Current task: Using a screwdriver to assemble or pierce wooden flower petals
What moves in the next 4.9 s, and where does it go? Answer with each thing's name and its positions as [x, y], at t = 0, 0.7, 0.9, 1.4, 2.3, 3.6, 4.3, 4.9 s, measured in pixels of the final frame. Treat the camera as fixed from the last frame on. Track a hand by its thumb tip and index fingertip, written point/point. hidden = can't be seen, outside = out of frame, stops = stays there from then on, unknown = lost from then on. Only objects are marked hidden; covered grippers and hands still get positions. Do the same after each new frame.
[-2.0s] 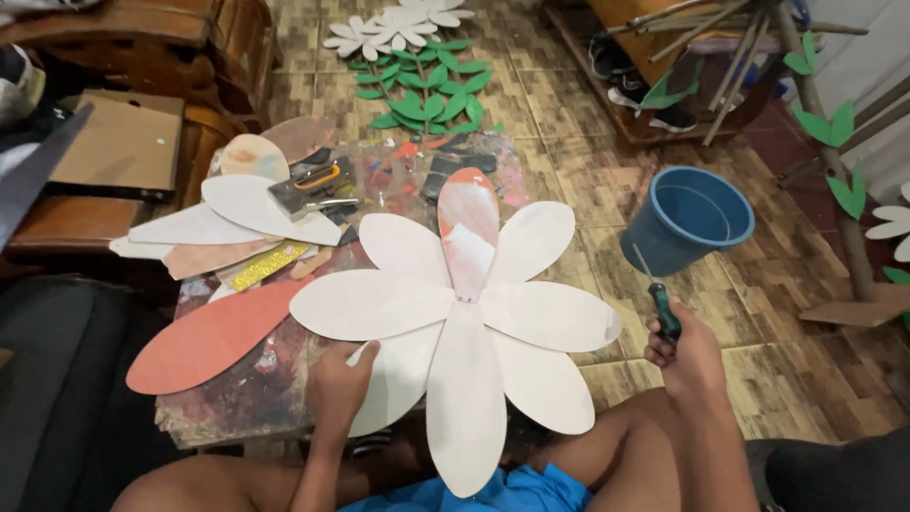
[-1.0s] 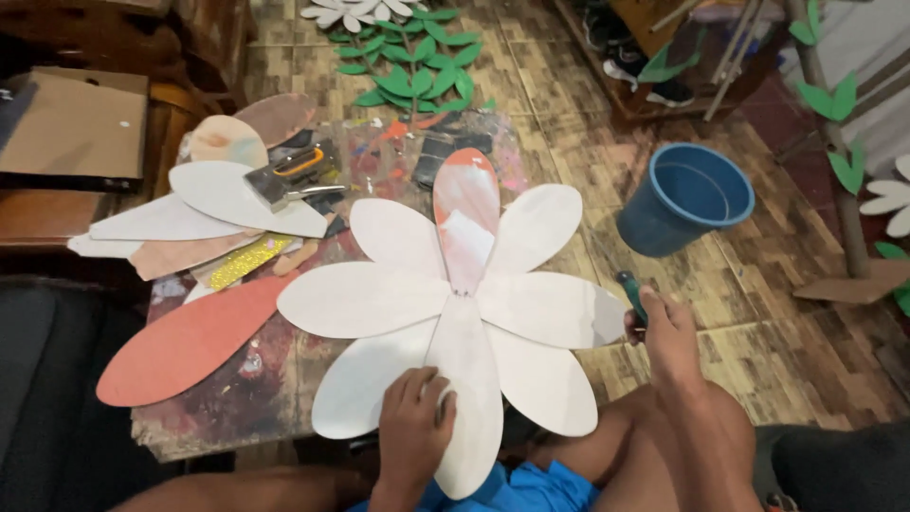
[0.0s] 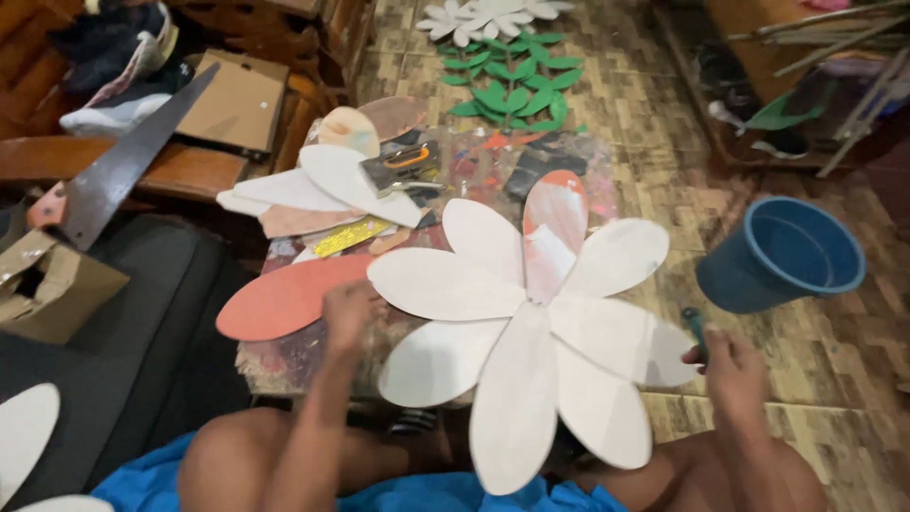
green-handled screwdriver: [692, 321] [682, 323] [676, 327] [673, 321] [669, 324] [659, 308] [644, 316] [660, 308]
large eight-petal wooden flower: [535, 306] [546, 300] [550, 300] [551, 298] [555, 293] [542, 292] [531, 328] [534, 329]
red-orange wooden petal: [289, 297] [289, 284] stops
left hand: [370, 291]/[380, 287] [343, 290]/[337, 270] [348, 281]/[349, 267] [432, 296]/[417, 283] [372, 281]/[377, 279] [378, 299]/[379, 291] [401, 368]/[399, 364] [534, 327]/[537, 321]
right hand: [715, 331]/[694, 345] [695, 332]/[678, 353] [680, 342]/[682, 344] [667, 342]/[679, 340] [662, 345]/[678, 343] [649, 325]/[672, 323] [648, 336]/[661, 327] [655, 335]/[672, 328]

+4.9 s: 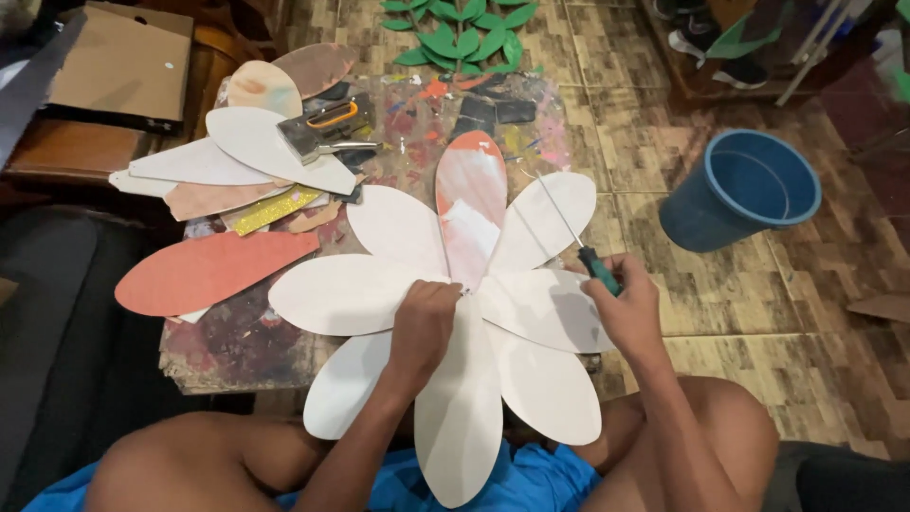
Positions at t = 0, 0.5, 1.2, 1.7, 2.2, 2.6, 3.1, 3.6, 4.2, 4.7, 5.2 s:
green-handled screwdriver: [589, 259] [570, 252] [568, 253] [566, 253] [575, 269] [561, 285] [561, 288] [509, 253] [486, 250] [493, 257] [507, 268]
left hand: [461, 295]/[464, 288] [463, 297]/[465, 288] [461, 286]/[467, 287] [462, 290]/[467, 287] [458, 293]/[463, 276] [459, 299]/[464, 281] [459, 299]/[467, 282] [469, 301]/[468, 297] [477, 292]/[467, 299] [472, 290]/[465, 296] [479, 302]/[472, 294]
right hand: [584, 287]/[601, 278] [567, 283]/[583, 274] [564, 283]/[581, 275] [564, 280]/[579, 274] [592, 278]/[604, 264] [598, 273]/[596, 270] [600, 274]/[597, 275] [504, 237]/[555, 236] [517, 237]/[520, 214] [525, 260]/[518, 217] [515, 216]/[559, 230]

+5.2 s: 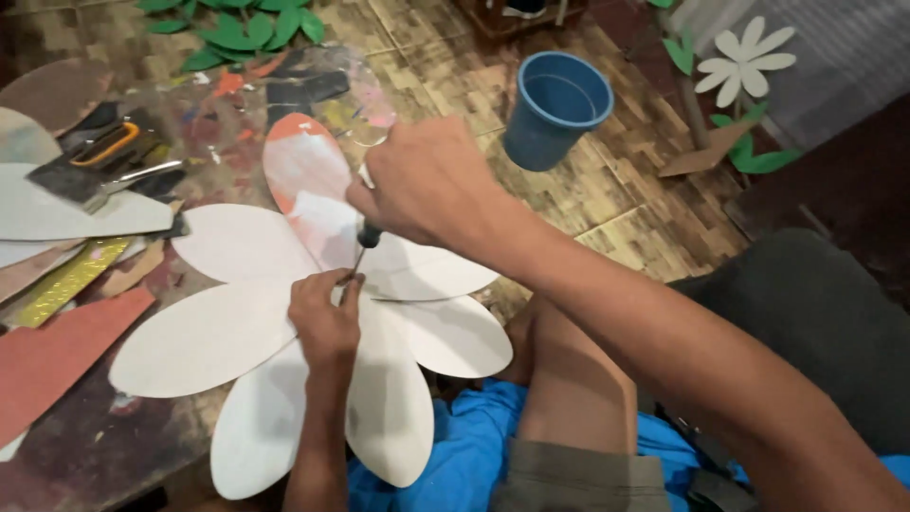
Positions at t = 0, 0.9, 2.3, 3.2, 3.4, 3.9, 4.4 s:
green-handled screwdriver: [370, 236] [354, 236] [334, 249] [304, 225] [306, 225] [327, 227] [318, 225]
right hand: [357, 183]/[404, 184] [341, 184]/[396, 202] [369, 235]/[345, 216] [324, 187]/[293, 162] [317, 192]/[296, 171] [314, 188]/[338, 170] [324, 194]/[311, 174]

